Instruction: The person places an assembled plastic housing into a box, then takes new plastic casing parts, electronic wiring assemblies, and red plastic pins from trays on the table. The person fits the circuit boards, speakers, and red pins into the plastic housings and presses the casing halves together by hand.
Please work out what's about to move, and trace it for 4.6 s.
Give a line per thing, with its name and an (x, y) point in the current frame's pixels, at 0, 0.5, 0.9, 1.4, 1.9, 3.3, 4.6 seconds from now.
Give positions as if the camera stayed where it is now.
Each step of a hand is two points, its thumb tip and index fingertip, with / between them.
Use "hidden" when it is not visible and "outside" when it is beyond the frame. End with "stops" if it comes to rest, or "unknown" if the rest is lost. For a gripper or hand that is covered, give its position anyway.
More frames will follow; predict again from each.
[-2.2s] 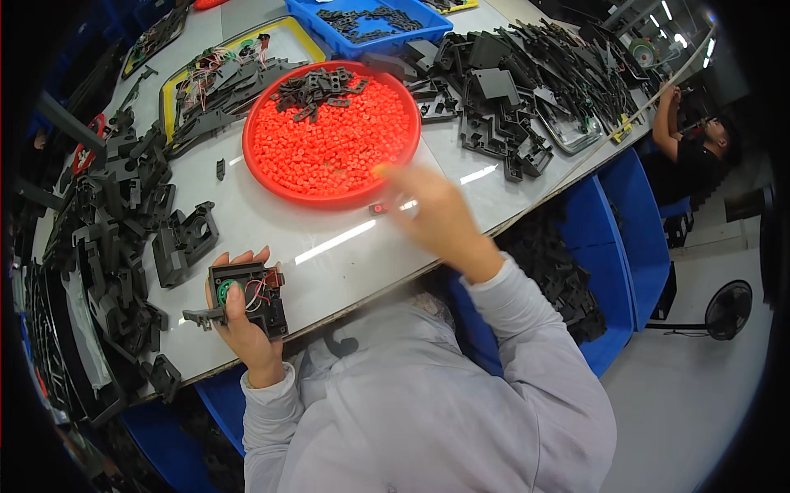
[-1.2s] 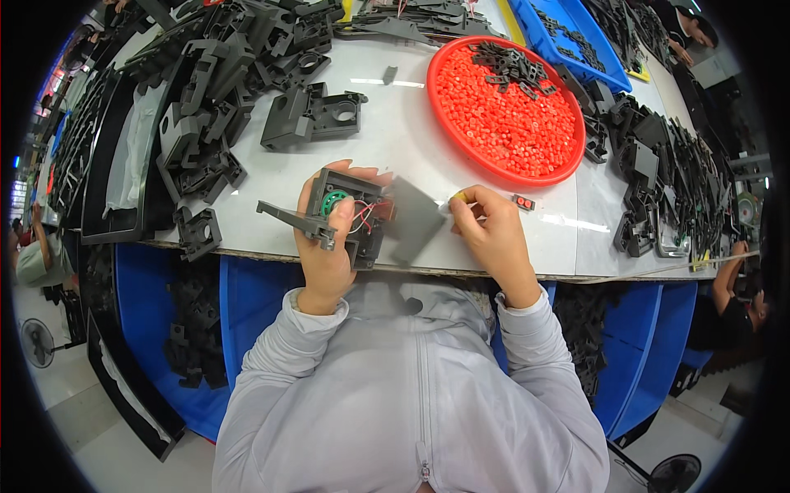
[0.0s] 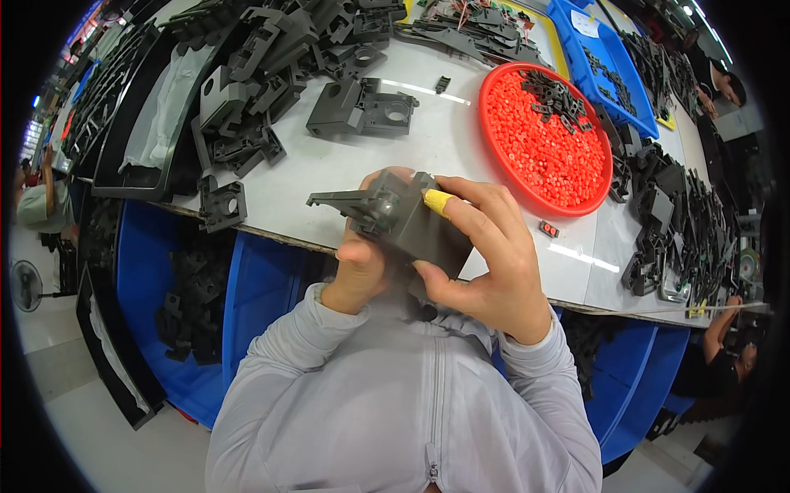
gray housing with arm, green speaker and wires: (384, 212) (384, 211) (388, 209) (371, 212) (376, 203) (373, 161) (218, 33)
gray flat casing cover: (432, 232) (432, 236) (427, 232) (394, 215) (384, 208) (388, 176) (226, 37)
left hand: (340, 254)/(402, 170) (359, 258)/(411, 172) (377, 247)/(412, 173) (315, 211)/(394, 170) (311, 193)/(393, 168) (346, 161)/(391, 136) (233, 46)/(222, 39)
right hand: (432, 264)/(440, 198) (429, 265)/(435, 204) (418, 265)/(424, 196) (397, 290)/(445, 190) (392, 279)/(439, 186) (374, 235)/(426, 146) (481, 269)/(482, 257)

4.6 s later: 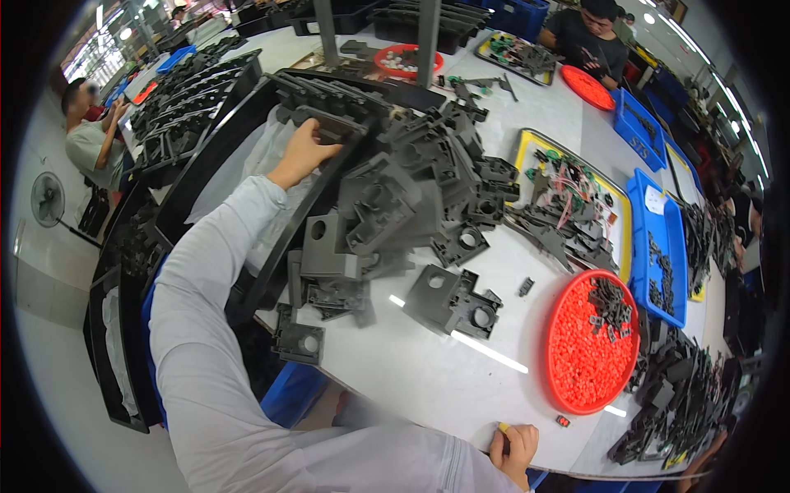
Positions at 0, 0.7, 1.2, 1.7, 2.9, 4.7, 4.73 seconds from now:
gray housing with arm, green speaker and wires: (328, 123) (310, 124) (320, 132) (320, 132) (320, 132) hidden hidden
gray flat casing cover: (333, 127) (312, 127) (325, 137) (325, 137) (325, 137) hidden hidden
gray casing half with round hole: (433, 296) (433, 296) (433, 296) (449, 307) (433, 360) (493, 427) (493, 427)
long gray arm with wired circuit board and speaker: hidden hidden hidden (582, 234) (688, 173) (517, 422) (517, 422)
left hand: (339, 146)/(329, 129) (303, 158)/(304, 124) (379, 375)/(394, 334) (426, 333)/(434, 293) (390, 348)/(460, 301) (500, 448)/(523, 405) (497, 449)/(522, 410)
right hand: (500, 435)/(505, 429) (555, 390)/(560, 373) (585, 254)/(599, 229) (588, 255)/(602, 225) (678, 179)/(672, 179) (532, 437)/(537, 426) (532, 438)/(537, 427)

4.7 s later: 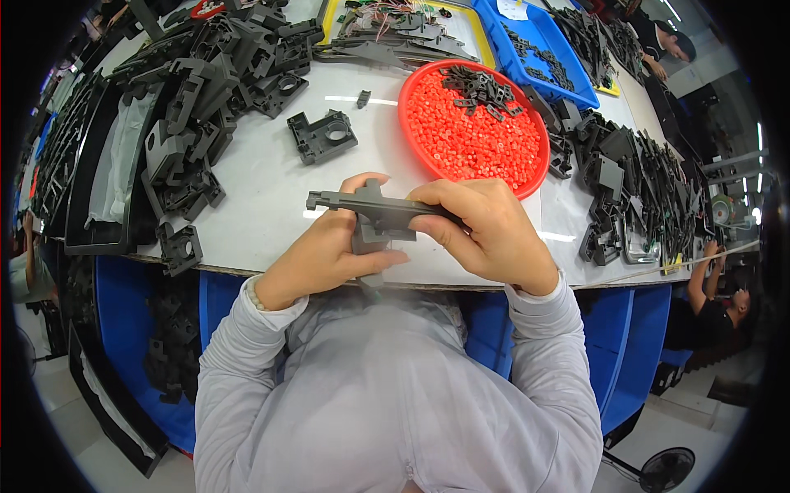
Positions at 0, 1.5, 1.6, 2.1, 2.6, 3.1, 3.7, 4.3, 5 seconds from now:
gray casing half with round hole: (369, 234) (324, 230) (323, 227) (327, 219) (333, 216) (335, 212) (337, 215) (327, 196) (347, 204)
long gray arm with wired circuit board and speaker: (385, 210) (299, 171) (296, 169) (279, 181) (290, 213) (299, 230) (280, 233) (282, 218) (286, 205)
small gray holder with two red pins: (489, 220) (489, 220) (489, 220) (489, 220) (489, 220) (489, 220) (489, 220) (489, 220) (473, 217)
left hand: (399, 265)/(402, 206) (341, 225)/(343, 162) (338, 224)/(339, 162) (329, 228)/(331, 157) (344, 239)/(340, 155) (349, 245)/(337, 156) (346, 238)/(330, 154) (327, 212)/(302, 141) (343, 213)/(336, 141)
right hand: (421, 226)/(416, 208) (377, 270)/(380, 264) (376, 270)/(380, 258) (389, 252)/(398, 220) (376, 245)/(386, 225) (374, 244)/(385, 226) (373, 245)/(382, 222) (383, 248)/(392, 223) (482, 233)/(480, 219)

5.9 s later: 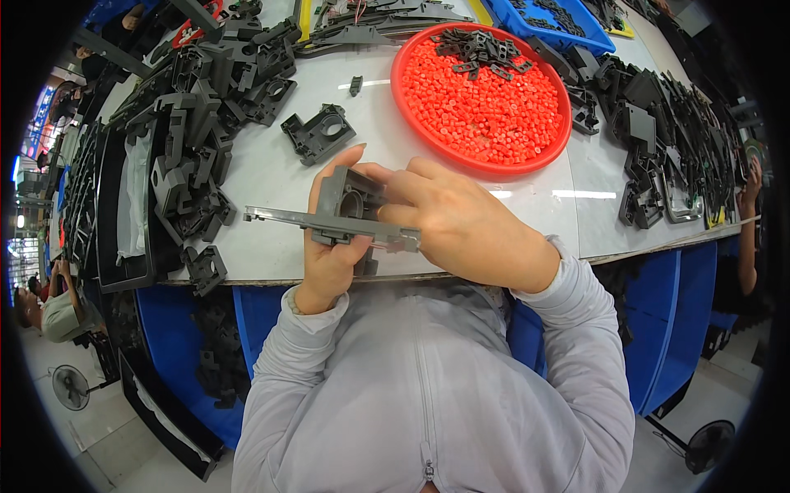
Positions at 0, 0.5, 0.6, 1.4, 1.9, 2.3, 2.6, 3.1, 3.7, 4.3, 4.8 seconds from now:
gray casing half with round hole: (349, 207) (340, 205) (339, 201) (329, 214) (328, 213) (330, 215) stops
long gray arm with wired circuit board and speaker: (331, 226) (284, 196) (283, 198) (281, 212) (287, 209) (287, 208) (280, 221) (290, 227) (296, 217) (285, 203) (300, 214)
small gray holder with two red pins: (427, 199) (378, 205) (375, 202) (369, 222) (365, 216) (367, 217) (367, 221) hidden hidden hidden hidden
left hand: (371, 229)/(355, 152) (323, 199)/(336, 140) (319, 196)/(334, 136) (325, 217)/(337, 146) (326, 210)/(330, 149) (323, 206)/(330, 152) (320, 215)/(332, 151) (324, 222)/(336, 151) (335, 217)/(334, 149) (322, 202)/(333, 147) (336, 212)/(336, 147)
right hand: (407, 236)/(412, 224) (396, 225)/(386, 200) (404, 223)/(401, 183) (407, 266)/(403, 257) (419, 239)/(417, 211) (427, 230)/(428, 207) (409, 233)/(405, 209) (396, 227)/(413, 223) (398, 228)/(419, 226) (398, 224)/(412, 222) (404, 229)/(421, 232)

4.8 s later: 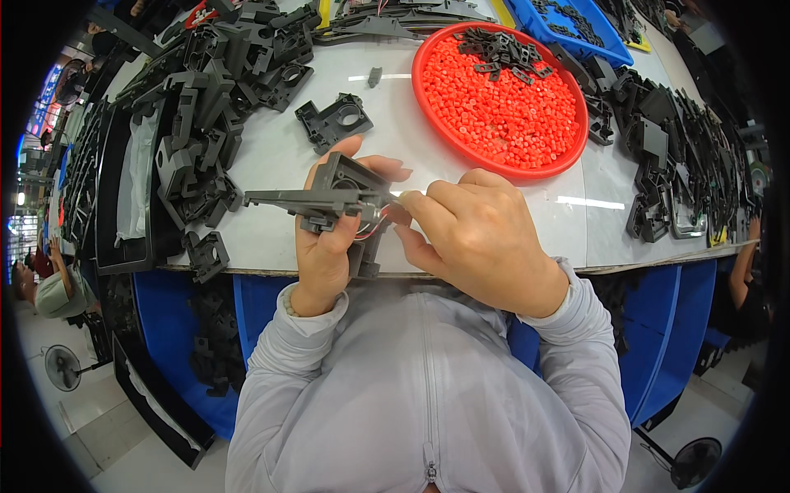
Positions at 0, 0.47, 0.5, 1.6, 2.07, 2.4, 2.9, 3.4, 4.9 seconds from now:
gray casing half with round hole: (352, 207) (341, 216) (339, 216) (345, 211) (342, 214) (342, 204) (355, 210) (362, 224) (357, 217)
long gray arm with wired circuit board and speaker: (315, 205) (297, 244) (293, 249) (306, 240) (299, 234) (306, 208) (319, 203) (329, 198) (305, 232)
left hand: (354, 205)/(355, 137) (345, 231)/(347, 141) (342, 232)/(344, 141) (351, 229)/(346, 143) (340, 226)/(344, 139) (347, 207)/(345, 138) (324, 251)/(375, 151) (321, 246)/(388, 167) (359, 201)/(352, 149)
right hand: (420, 226)/(438, 230) (405, 224)/(412, 204) (404, 226)/(412, 206) (400, 233)/(402, 190) (434, 215)/(424, 177) (437, 246)/(425, 230) (384, 254)/(379, 221) (369, 221)/(374, 199) (396, 242)/(410, 254)

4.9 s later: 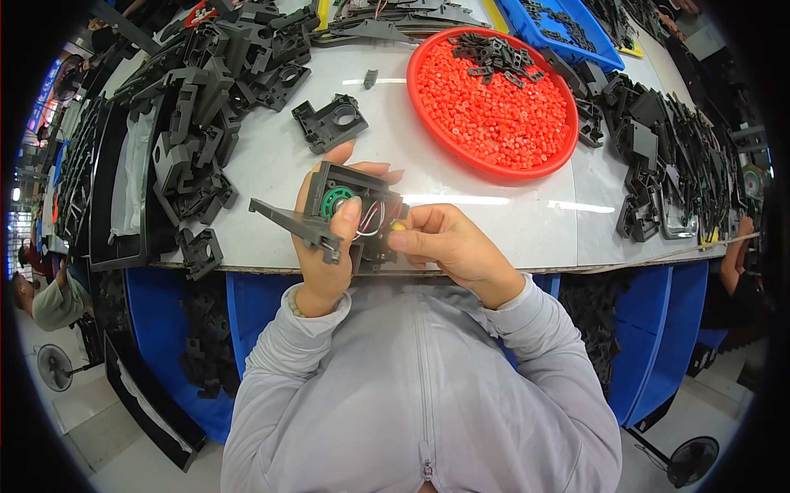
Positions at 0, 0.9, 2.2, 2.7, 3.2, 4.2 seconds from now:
gray casing half with round hole: (352, 213) (353, 211) (353, 202) (371, 211) (378, 208) (379, 215)
long gray arm with wired circuit board and speaker: (300, 227) (306, 223) (294, 187) (317, 196) (319, 178) (322, 205)
gray flat casing cover: hidden hidden (651, 184) (647, 191) (595, 192) (536, 208)
left hand: (354, 197)/(348, 146) (350, 190)/(350, 155) (342, 178)/(354, 146) (365, 187)/(374, 157) (366, 184)/(385, 159) (370, 194)/(381, 160)
right hand: (390, 238)/(403, 251) (386, 236)/(370, 202) (584, 200)/(592, 181) (634, 199)/(656, 191) (597, 192)/(604, 184) (527, 219)/(556, 181)

